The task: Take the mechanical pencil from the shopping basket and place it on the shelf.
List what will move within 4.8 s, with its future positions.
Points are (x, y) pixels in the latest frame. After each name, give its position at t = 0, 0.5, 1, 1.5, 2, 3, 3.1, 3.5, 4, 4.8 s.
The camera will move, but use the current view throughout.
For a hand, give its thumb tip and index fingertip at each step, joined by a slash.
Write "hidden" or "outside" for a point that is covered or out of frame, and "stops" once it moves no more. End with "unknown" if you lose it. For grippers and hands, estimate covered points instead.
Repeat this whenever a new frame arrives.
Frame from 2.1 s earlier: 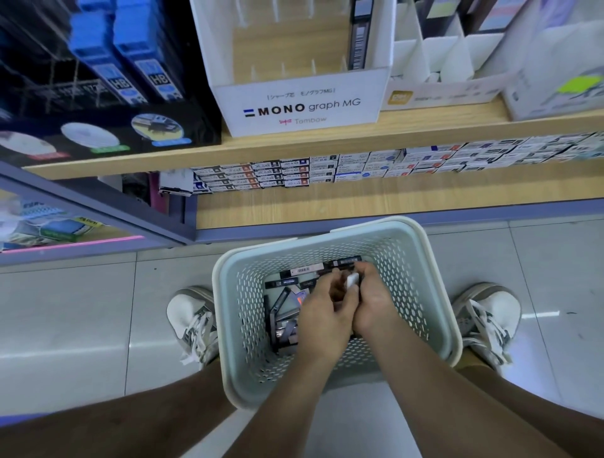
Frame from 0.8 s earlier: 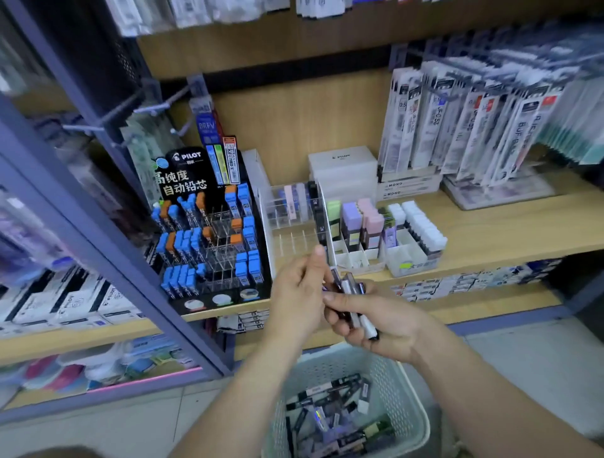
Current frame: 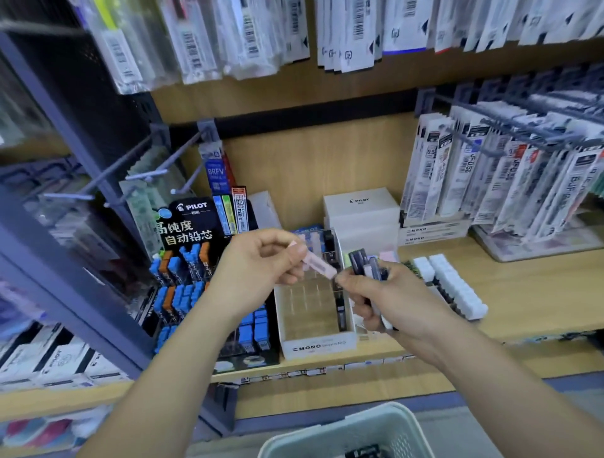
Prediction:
bunch of black, grey and white lead cases: (370, 283) (384, 269) (386, 272) (387, 275) (407, 265) (420, 269) (417, 272) (418, 274) (414, 277) (417, 285)
pink lead case: (318, 263) (305, 249) (305, 256) hidden hidden hidden hidden (305, 254) stops
black lead case: hidden hidden hidden hidden (371, 238) (325, 276) (337, 285) (339, 303) (341, 305) hidden
black lead case: hidden hidden hidden hidden (377, 250) (391, 264) (385, 269) (377, 271) (377, 277) (345, 294)
left hand: (302, 245)/(307, 248) (304, 230)/(302, 236) (305, 235)/(303, 238) (375, 246)/(370, 251) (355, 253)/(354, 256) (320, 263)/(321, 258) (333, 273)/(335, 268) (341, 298)/(340, 292) (341, 301)/(339, 300) (341, 272)/(342, 267)
right hand: (335, 277)/(344, 284) (357, 260)/(351, 252) (358, 255)/(353, 261) (349, 266)/(350, 266) (366, 242)/(374, 249) (388, 240)/(382, 251) (383, 248)/(377, 256) (379, 254)/(376, 252) (375, 266)/(368, 262) (388, 262)/(379, 256)

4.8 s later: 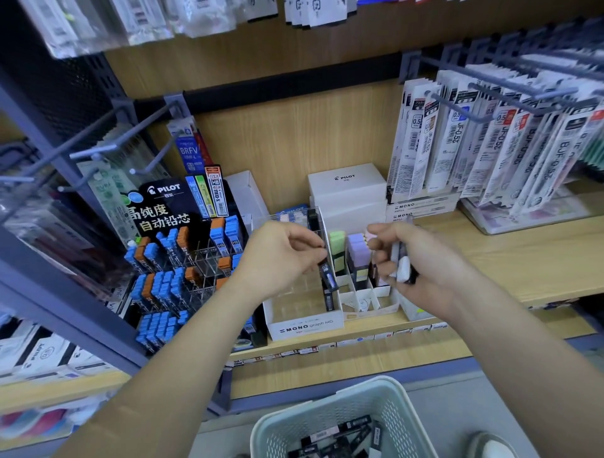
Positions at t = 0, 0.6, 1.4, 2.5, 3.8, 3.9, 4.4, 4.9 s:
bunch of black, grey and white lead cases: (401, 262) (398, 259) (395, 270) (379, 270) (404, 267) (402, 266) (393, 272) hidden
black lead case: (327, 274) (328, 296) stops
translucent grey lead case: hidden (388, 250) (370, 246) (339, 283) (298, 253) (301, 255) (308, 264) hidden
clear lead case with white cap: hidden hidden (403, 287) (391, 300) (403, 267) (399, 266) (380, 264) (355, 261)
black lead case: hidden hidden hidden hidden (419, 280) (418, 277) (416, 285) (417, 265)
left hand: (323, 252)/(324, 247) (332, 285)/(335, 281) (323, 232)/(332, 234) (338, 254)/(343, 251) (294, 242)/(294, 238) (298, 246)/(298, 241) (305, 245)/(304, 248) (369, 273)/(375, 254)
right hand: (372, 239)/(363, 233) (372, 225)/(364, 223) (357, 238)/(345, 248) (332, 266)/(337, 268) (372, 245)/(364, 241) (372, 239)/(362, 243) (367, 262)/(359, 257) (359, 259)/(360, 248)

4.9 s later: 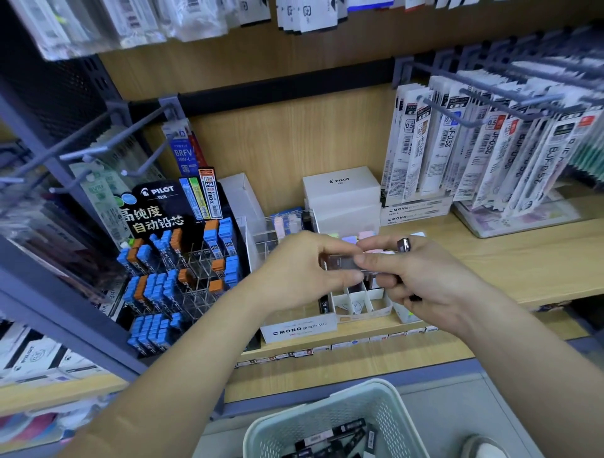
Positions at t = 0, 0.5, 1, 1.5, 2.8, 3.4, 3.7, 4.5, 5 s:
clear lead case with white cap: (347, 263) (342, 251) (370, 276) (390, 250) (417, 257) hidden hidden hidden hidden
black lead case: (408, 267) (437, 291) (418, 258) (518, 271) (511, 261) (387, 238) (302, 213) (308, 295) (309, 303)
left hand: (361, 276)/(367, 256) (346, 254)/(349, 253) (373, 268)/(389, 237) (408, 250)/(396, 233) (455, 227)/(449, 245) (372, 236)/(370, 233) (284, 207)/(285, 203) (307, 283)/(308, 280) (305, 286)/(306, 288)
right hand: (351, 261)/(353, 251) (380, 242)/(376, 241) (369, 269)/(376, 264) (507, 255)/(492, 225) (507, 229)/(490, 221) (408, 241)/(409, 235) (388, 230)/(381, 227) (378, 257)/(365, 255) (374, 271)/(360, 272)

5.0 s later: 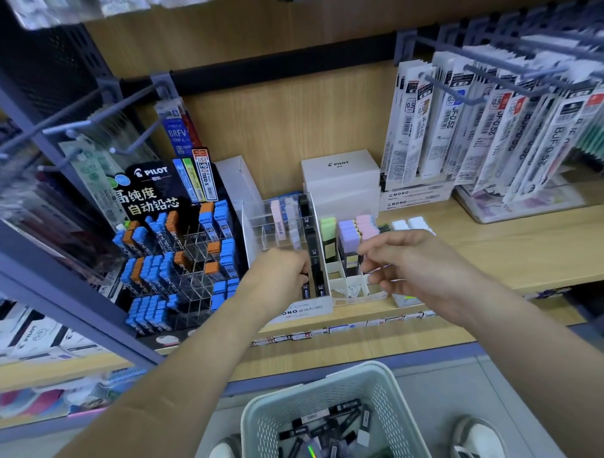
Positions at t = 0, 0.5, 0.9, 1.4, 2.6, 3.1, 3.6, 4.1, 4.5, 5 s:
bunch of purple, black and white lead cases: hidden hidden hidden hidden (341, 455) (329, 445) (360, 443) (337, 409) (358, 387) (409, 275)
purple holographic lead case: hidden (321, 448) (321, 448) (321, 448) (306, 423) (284, 438) (277, 417) (295, 393) (317, 367) (326, 290)
clear lead case with white cap: hidden hidden hidden hidden hidden hidden hidden hidden (350, 395) (402, 296)
left hand: (302, 270)/(302, 271) (319, 291)/(312, 291) (314, 452)/outside outside/(324, 445) (316, 436)/(315, 437) (308, 432)/(311, 435) (305, 403)/(309, 404) (327, 369)/(334, 370) (330, 353)/(336, 323) (347, 299)/(352, 298)
right hand: (369, 254)/(355, 255) (377, 333)/(369, 341) (369, 414)/(364, 412) (339, 456)/(336, 438) outside/(343, 444) (303, 457)/outside (349, 443)/(345, 441) (325, 378)/(304, 380) (331, 360)/(318, 368) (365, 286)/(372, 276)

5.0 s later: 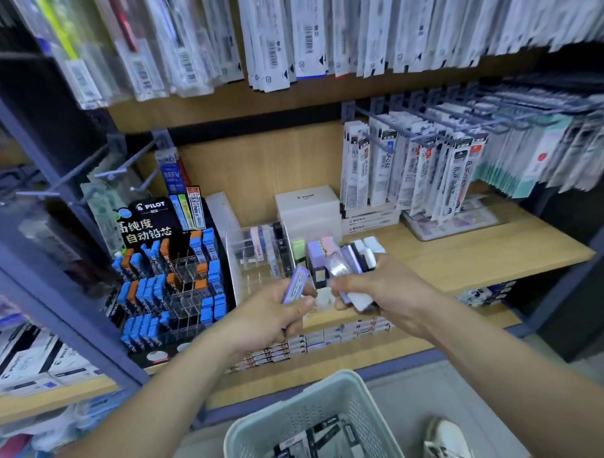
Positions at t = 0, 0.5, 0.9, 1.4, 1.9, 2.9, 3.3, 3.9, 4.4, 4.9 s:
bunch of purple, black and white lead cases: (355, 272) (350, 258) (364, 255) (441, 225) (432, 231) (438, 241) (431, 241) (430, 249) (442, 241) (438, 242)
purple holographic lead case: (295, 287) (315, 281) (319, 258) (357, 259) (355, 268) hidden hidden (363, 264) (363, 264) hidden
clear lead case with white cap: (351, 288) (351, 274) (365, 275) (432, 237) (422, 241) (425, 242) (410, 244) (387, 243) (368, 245) (367, 257)
left hand: (313, 295)/(317, 296) (325, 293)/(334, 290) (304, 248)/(314, 252) (354, 242)/(360, 242) (352, 264)/(354, 256) (372, 250)/(364, 253) (409, 239)/(405, 249) (377, 244)/(384, 232) (368, 235)/(369, 225) (375, 252)/(373, 251)
right hand: (324, 282)/(330, 275) (326, 268)/(328, 261) (338, 274)/(341, 263) (412, 220)/(415, 222) (400, 222)/(408, 230) (415, 222)/(417, 230) (404, 228)/(404, 228) (398, 243)/(399, 248) (420, 228)/(420, 232) (413, 225)/(415, 231)

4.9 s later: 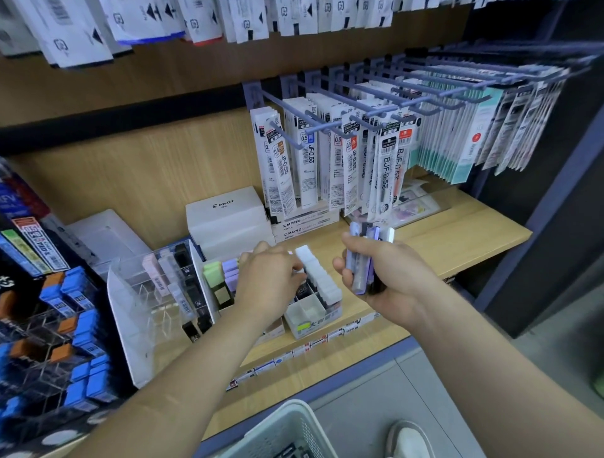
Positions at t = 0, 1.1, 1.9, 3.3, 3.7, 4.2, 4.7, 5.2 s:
bunch of purple, black and white lead cases: (368, 257) (323, 274) (253, 281) (242, 295) (246, 294) (255, 293) (245, 298) (237, 304)
translucent grey lead case: (353, 247) (267, 290) (127, 299) (67, 328) (67, 328) (67, 328) (67, 328) hidden
black lead case: hidden hidden (223, 264) (186, 284) (166, 289) (173, 334) (181, 335) (165, 345)
left hand: (306, 268)/(304, 266) (305, 295)/(305, 248) (165, 278)/(170, 266) (177, 285)/(177, 280) (184, 295)/(192, 258) (183, 320)/(183, 310) (195, 327)/(192, 323) (194, 287)/(198, 282)
right hand: (338, 237)/(342, 245) (283, 265)/(290, 268) (227, 274)/(221, 276) (193, 289)/(200, 282) (214, 280)/(208, 275) (231, 283)/(223, 272) (217, 283)/(213, 279) (205, 292)/(199, 287)

